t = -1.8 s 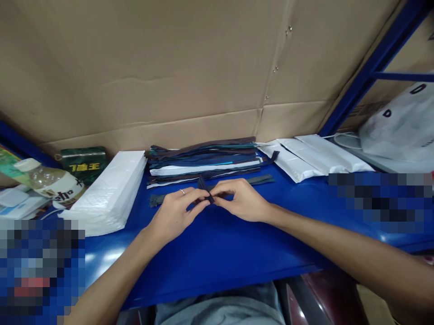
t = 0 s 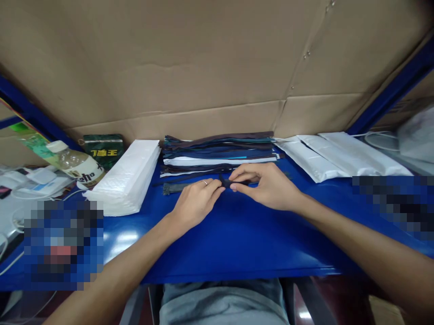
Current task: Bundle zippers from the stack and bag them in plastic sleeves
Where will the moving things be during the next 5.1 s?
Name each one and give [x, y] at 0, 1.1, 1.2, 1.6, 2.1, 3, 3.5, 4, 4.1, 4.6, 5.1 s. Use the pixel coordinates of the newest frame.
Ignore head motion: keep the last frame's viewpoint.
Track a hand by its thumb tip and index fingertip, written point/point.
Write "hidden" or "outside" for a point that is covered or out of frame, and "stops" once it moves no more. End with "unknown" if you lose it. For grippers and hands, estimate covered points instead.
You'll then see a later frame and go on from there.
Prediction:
dark navy zipper: [226, 183] [235, 180] [235, 181] stops
brown zipper: [216, 168] [216, 168] [216, 168] [216, 168] [221, 168] [223, 173] [234, 168] [222, 169] stops
left hand: [222, 190]/[221, 191] [166, 191]/[163, 200] [168, 191]/[163, 201] [165, 170]/[161, 170] [166, 163]/[165, 163] [222, 186]/[222, 186] [225, 185]/[222, 188] [223, 190]/[224, 191] stops

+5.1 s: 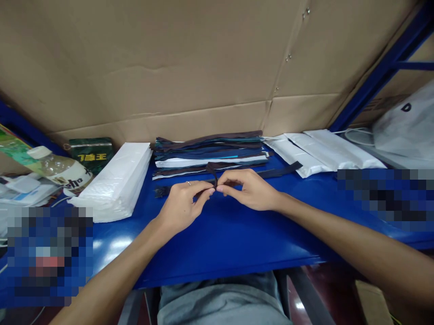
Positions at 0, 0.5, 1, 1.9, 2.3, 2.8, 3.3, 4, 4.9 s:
brown zipper: [213, 171] [212, 166] [208, 166] [213, 173] [224, 163] [222, 182] stops
brown zipper: hidden hidden hidden hidden [214, 170] [214, 170] [211, 169] [201, 168] [210, 174]
left hand: [213, 191]/[217, 193] [166, 170]/[167, 171] [177, 172]/[173, 170] [196, 179]/[194, 183] [160, 179]/[156, 184] [162, 184]/[151, 195] [156, 174]/[159, 171] [186, 171]/[185, 171] [215, 191]/[216, 186]
right hand: [218, 189]/[219, 192] [258, 151]/[253, 151] [243, 164]/[242, 166] [233, 173]/[230, 168] [296, 151]/[289, 148] [273, 162]/[282, 158] unknown

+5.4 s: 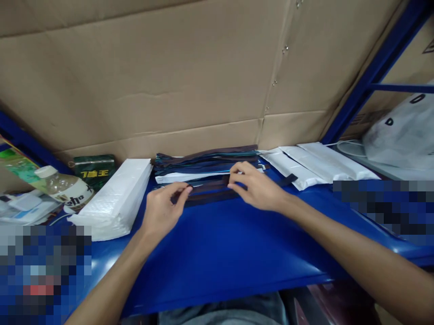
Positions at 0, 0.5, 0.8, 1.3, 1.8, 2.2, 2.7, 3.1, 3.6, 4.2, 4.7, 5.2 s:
brown zipper: [210, 182] [206, 176] [212, 181] [207, 191] [221, 187] [219, 195] stops
white zipper: hidden hidden hidden hidden [212, 176] [212, 176] [209, 177] [210, 177] [206, 183] [213, 185] [216, 184] [209, 168]
left hand: [190, 189]/[190, 190] [154, 180]/[151, 176] [201, 197]/[197, 194] [204, 201]/[206, 204] [158, 196]/[157, 200] [163, 203]/[155, 211] [158, 184]/[159, 176] [162, 177]/[163, 177] [203, 190]/[205, 192] [214, 202]/[218, 202] [208, 200]/[212, 202] [155, 178]/[157, 178]
right hand: [232, 185]/[231, 189] [258, 167]/[259, 171] [231, 189]/[228, 187] [223, 199]/[215, 196] [286, 174]/[274, 169] [275, 183]/[275, 176] [257, 178]/[260, 174] [254, 178]/[257, 177] [220, 206]/[216, 198] [218, 202]/[218, 206] [225, 191]/[228, 198] [268, 159]/[266, 162]

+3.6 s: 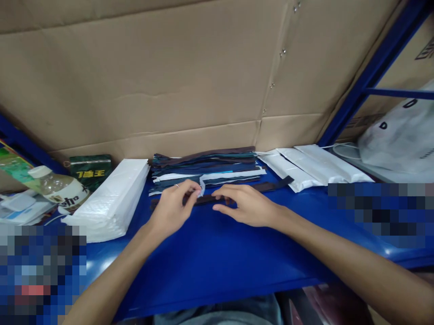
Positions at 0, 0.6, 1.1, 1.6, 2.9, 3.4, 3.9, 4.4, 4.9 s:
white zipper: [202, 185] [208, 187] [212, 187] [206, 170] [211, 183] [213, 197] stops
left hand: [199, 192]/[201, 193] [210, 204]/[214, 204] [204, 202]/[208, 204] [151, 179]/[153, 180] [166, 190]/[163, 194] [160, 207]/[152, 216] [151, 189]/[153, 187] [155, 182]/[158, 179] [204, 195]/[206, 186]
right hand: [216, 208]/[212, 200] [214, 204]/[214, 208] [221, 193]/[224, 200] [264, 161]/[262, 163] [261, 176]/[253, 171] [282, 179]/[276, 179] [263, 178]/[268, 178] [258, 177]/[262, 177] [213, 204]/[208, 199]

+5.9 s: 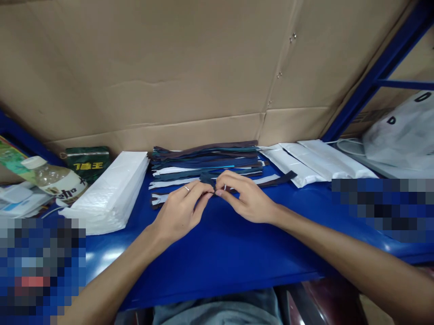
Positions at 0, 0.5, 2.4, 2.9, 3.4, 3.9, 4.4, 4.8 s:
teal gray zipper: [210, 181] [204, 160] [219, 189] [215, 192] stops
teal gray zipper: hidden [209, 173] [209, 173] [209, 173] [208, 174] [204, 174] [204, 178] [212, 186]
left hand: [207, 196]/[214, 194] [142, 165]/[142, 162] [158, 200]/[154, 208] [154, 181]/[153, 179] [156, 182]/[156, 181] [156, 180]/[156, 183] [187, 178]/[186, 180] [210, 196]/[212, 198]
right hand: [220, 191]/[219, 196] [265, 157]/[261, 158] [285, 175]/[277, 169] unknown

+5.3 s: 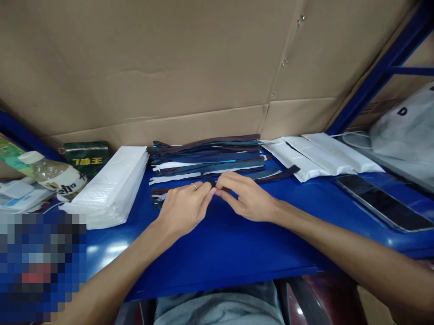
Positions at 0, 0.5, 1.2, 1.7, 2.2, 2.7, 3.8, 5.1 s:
teal gray zipper: [212, 181] [208, 160] [217, 184] [216, 172] [219, 182] hidden hidden hidden
bundle of zippers: hidden hidden hidden hidden hidden [218, 183] [223, 182] [231, 193]
left hand: [211, 191]/[206, 197] [152, 165]/[146, 173] [216, 193]/[211, 193] [179, 183]/[174, 191] [166, 194]/[155, 206] [201, 190]/[202, 180] [215, 187]/[215, 188] [228, 190]/[214, 209]
right hand: [218, 192]/[220, 198] [265, 154]/[262, 158] [224, 188]/[222, 181] [259, 165]/[256, 161] [282, 167]/[281, 165] [239, 184]/[229, 172] [230, 188]/[230, 189] [244, 196]/[248, 201]

